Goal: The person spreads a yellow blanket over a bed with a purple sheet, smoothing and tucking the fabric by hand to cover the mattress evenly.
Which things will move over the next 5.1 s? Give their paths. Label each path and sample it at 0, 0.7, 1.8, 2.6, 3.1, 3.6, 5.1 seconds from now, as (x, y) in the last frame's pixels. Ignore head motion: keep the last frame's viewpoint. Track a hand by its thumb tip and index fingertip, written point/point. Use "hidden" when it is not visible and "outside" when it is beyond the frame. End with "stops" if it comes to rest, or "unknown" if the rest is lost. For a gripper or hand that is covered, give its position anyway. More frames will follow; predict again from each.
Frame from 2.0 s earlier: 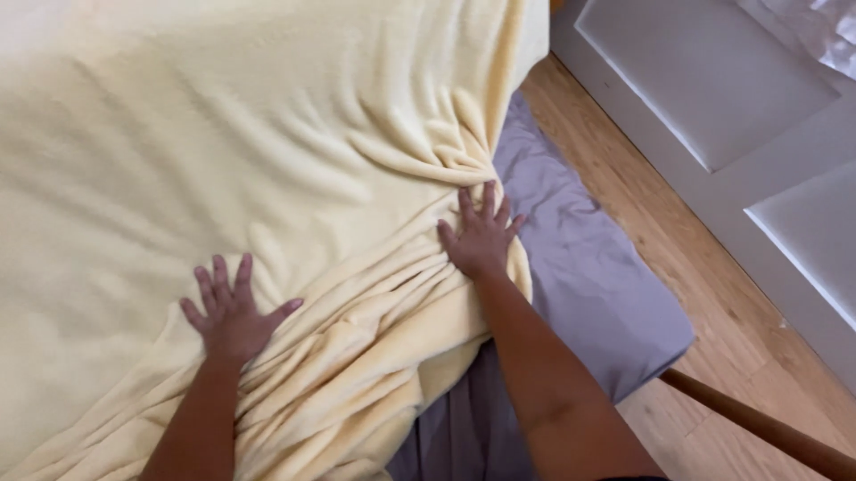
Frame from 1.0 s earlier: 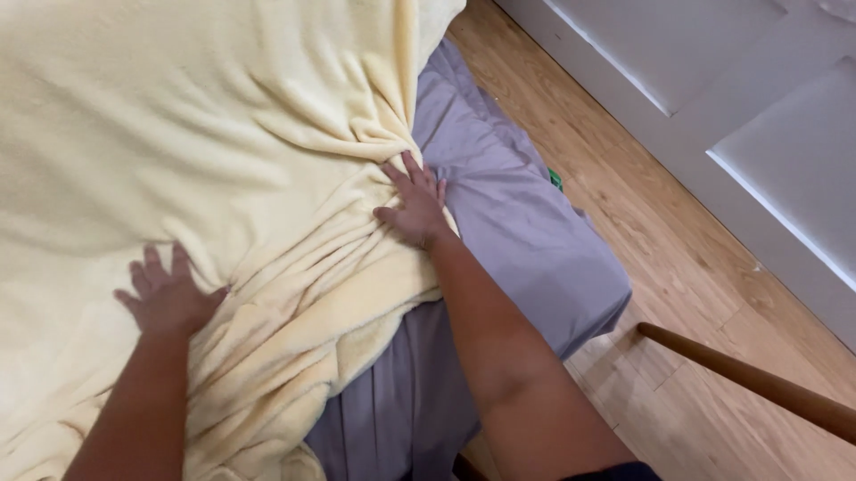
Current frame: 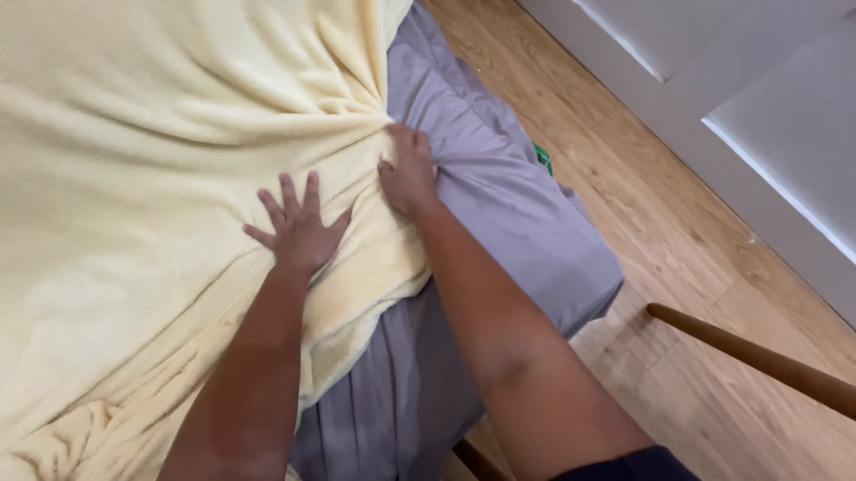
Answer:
yellow fleece blanket: (194, 200) (197, 214) (191, 210) (147, 173) (164, 155) (179, 132) (187, 199)
left hand: (355, 213)/(312, 173) (356, 233)/(296, 182) (349, 223)/(298, 173) (363, 200)/(319, 152) (373, 187)/(326, 146) (337, 170)/(340, 135) (346, 170)/(324, 136)
right hand: (383, 167)/(385, 135) (369, 176)/(361, 148) (392, 121)/(369, 123) (414, 74)/(422, 73) (369, 75)/(381, 49) (381, 30)/(393, 8) (308, 195)/(335, 161)

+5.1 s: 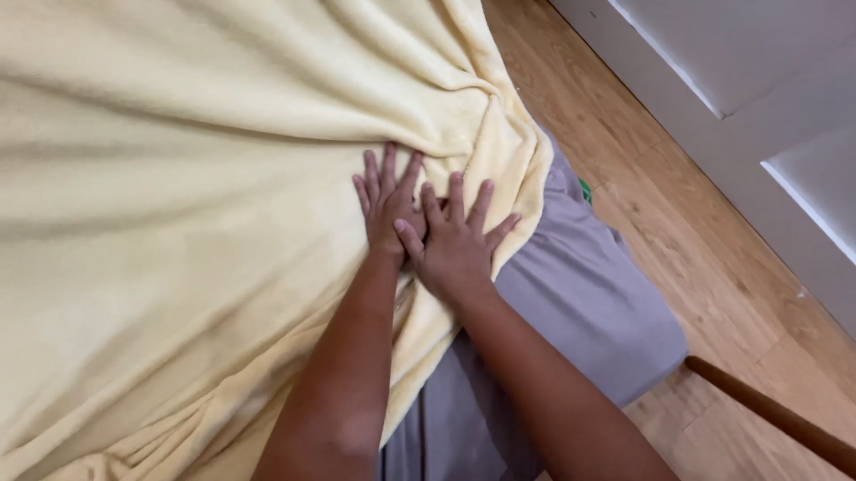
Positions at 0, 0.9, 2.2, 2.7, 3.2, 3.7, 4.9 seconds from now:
yellow fleece blanket: (254, 207) (204, 246) (182, 251) (178, 255) (183, 262) (195, 259) (280, 242)
left hand: (433, 194)/(413, 153) (363, 377)/(327, 301) (367, 401)/(336, 316) (381, 299)/(368, 299) (349, 292)/(340, 295) (376, 371)/(384, 282) (454, 310)/(396, 222)
right hand: (401, 226)/(430, 187) (396, 234)/(429, 182) (341, 314)/(355, 256) (457, 276)/(470, 265) (504, 255)/(468, 238) (454, 231)/(434, 222) (570, 203)/(599, 197)

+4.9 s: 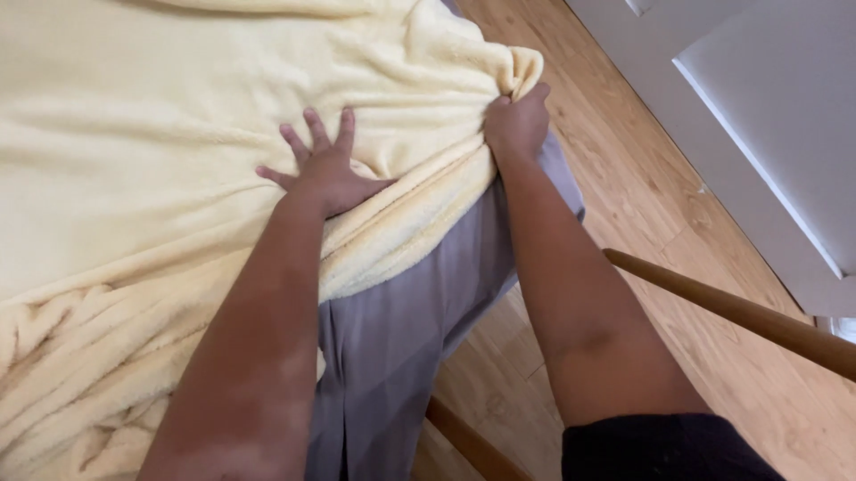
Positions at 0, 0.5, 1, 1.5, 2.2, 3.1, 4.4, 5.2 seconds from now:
yellow fleece blanket: (234, 167) (240, 175) (249, 182) (199, 211) (199, 211) (199, 211) (124, 217) (94, 235)
left hand: (402, 186)/(346, 109) (408, 188)/(340, 111) (412, 186)/(343, 106) (302, 171)/(228, 122) (153, 288)/(78, 263) (124, 283)/(78, 245) outside outside
right hand: (507, 100)/(532, 94) (540, 143)/(564, 150) (367, 121)/(381, 56) (335, 136)/(348, 88) (335, 144)/(347, 91) (97, 298)/(112, 238) (78, 322)/(98, 250) outside

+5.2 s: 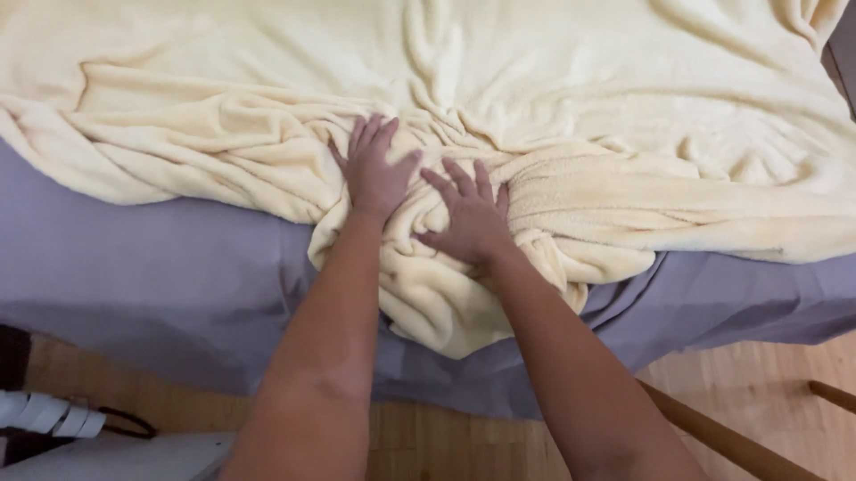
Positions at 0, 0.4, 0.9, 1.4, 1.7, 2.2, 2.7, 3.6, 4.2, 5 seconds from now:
yellow fleece blanket: (441, 127) (432, 117) (426, 107) (433, 107) (435, 104) (433, 103) (444, 102) (420, 115) (399, 115) (399, 130)
left hand: (420, 154)/(397, 122) (316, 182)/(248, 178) (330, 191)/(336, 184) (244, 181)/(248, 187) (164, 176)/(169, 180) (263, 191)/(277, 143) (281, 187)/(268, 147) (131, 178)/(124, 172) (201, 181)/(103, 155) (214, 190)/(144, 144)
right hand: (414, 241)/(423, 168) (416, 241)/(426, 165) (418, 243)/(426, 169) (481, 211)/(468, 194) (530, 205)/(521, 195) (353, 195)/(366, 156) (320, 183)/(317, 181) (317, 195)/(340, 120) (325, 201)/(342, 128) (309, 199)/(342, 124)

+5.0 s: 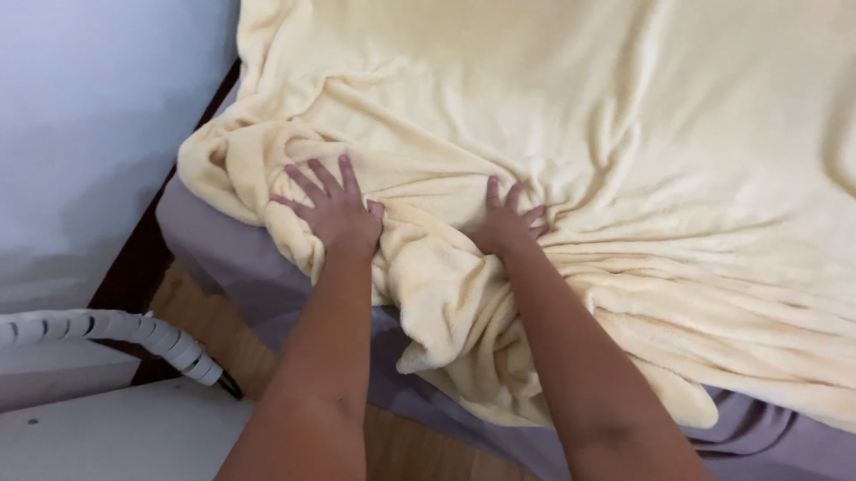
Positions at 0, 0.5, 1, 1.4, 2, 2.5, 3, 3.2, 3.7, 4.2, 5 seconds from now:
yellow fleece blanket: (548, 194) (542, 187) (527, 159) (519, 161) (515, 181) (504, 185) (499, 182) (511, 174) (522, 173) (522, 169) (513, 176)
left hand: (377, 205)/(340, 156) (361, 201)/(339, 158) (359, 191)/(313, 142) (352, 187)/(316, 136) (337, 185)/(318, 147) (306, 187)/(282, 133) (281, 178)/(270, 148) (277, 191)/(275, 176) (231, 176)/(212, 155) (280, 200)/(271, 172) (237, 164)/(222, 150)
right hand: (449, 233)/(495, 175) (356, 207)/(378, 161) (363, 193)/(383, 154) (362, 191)/(384, 152) (361, 186)/(385, 147) (315, 209)/(311, 159) (321, 203)/(325, 137) (320, 228)/(322, 160) (317, 243)/(327, 162) stops

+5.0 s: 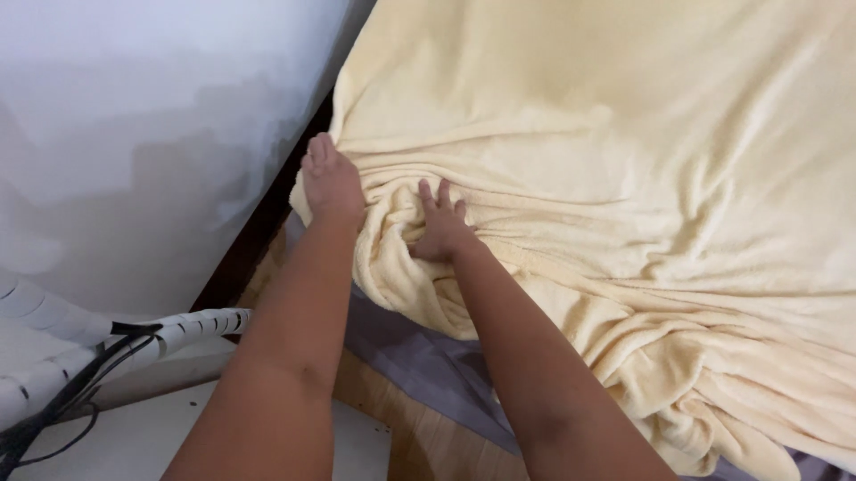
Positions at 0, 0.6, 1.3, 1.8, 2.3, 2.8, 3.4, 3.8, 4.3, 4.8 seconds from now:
yellow fleece blanket: (602, 214) (597, 220) (595, 208) (592, 230) (584, 241) (603, 252) (636, 256) (636, 256) (658, 268) (660, 280)
left hand: (339, 174)/(327, 160) (361, 200)/(343, 191) (351, 212)/(364, 195) (333, 213)/(336, 201) (289, 220)/(281, 208) (448, 248)/(464, 202) (450, 250)/(469, 201) (627, 337)/(630, 289) (659, 364)/(668, 285) (750, 422)/(788, 374)
right hand: (401, 255)/(422, 180) (411, 255)/(425, 180) (403, 236)/(429, 190) (370, 297)/(375, 301) (412, 305)/(417, 242) (430, 306)/(435, 243) (613, 315)/(676, 289) (609, 318)/(658, 289) (804, 407)/outside outside

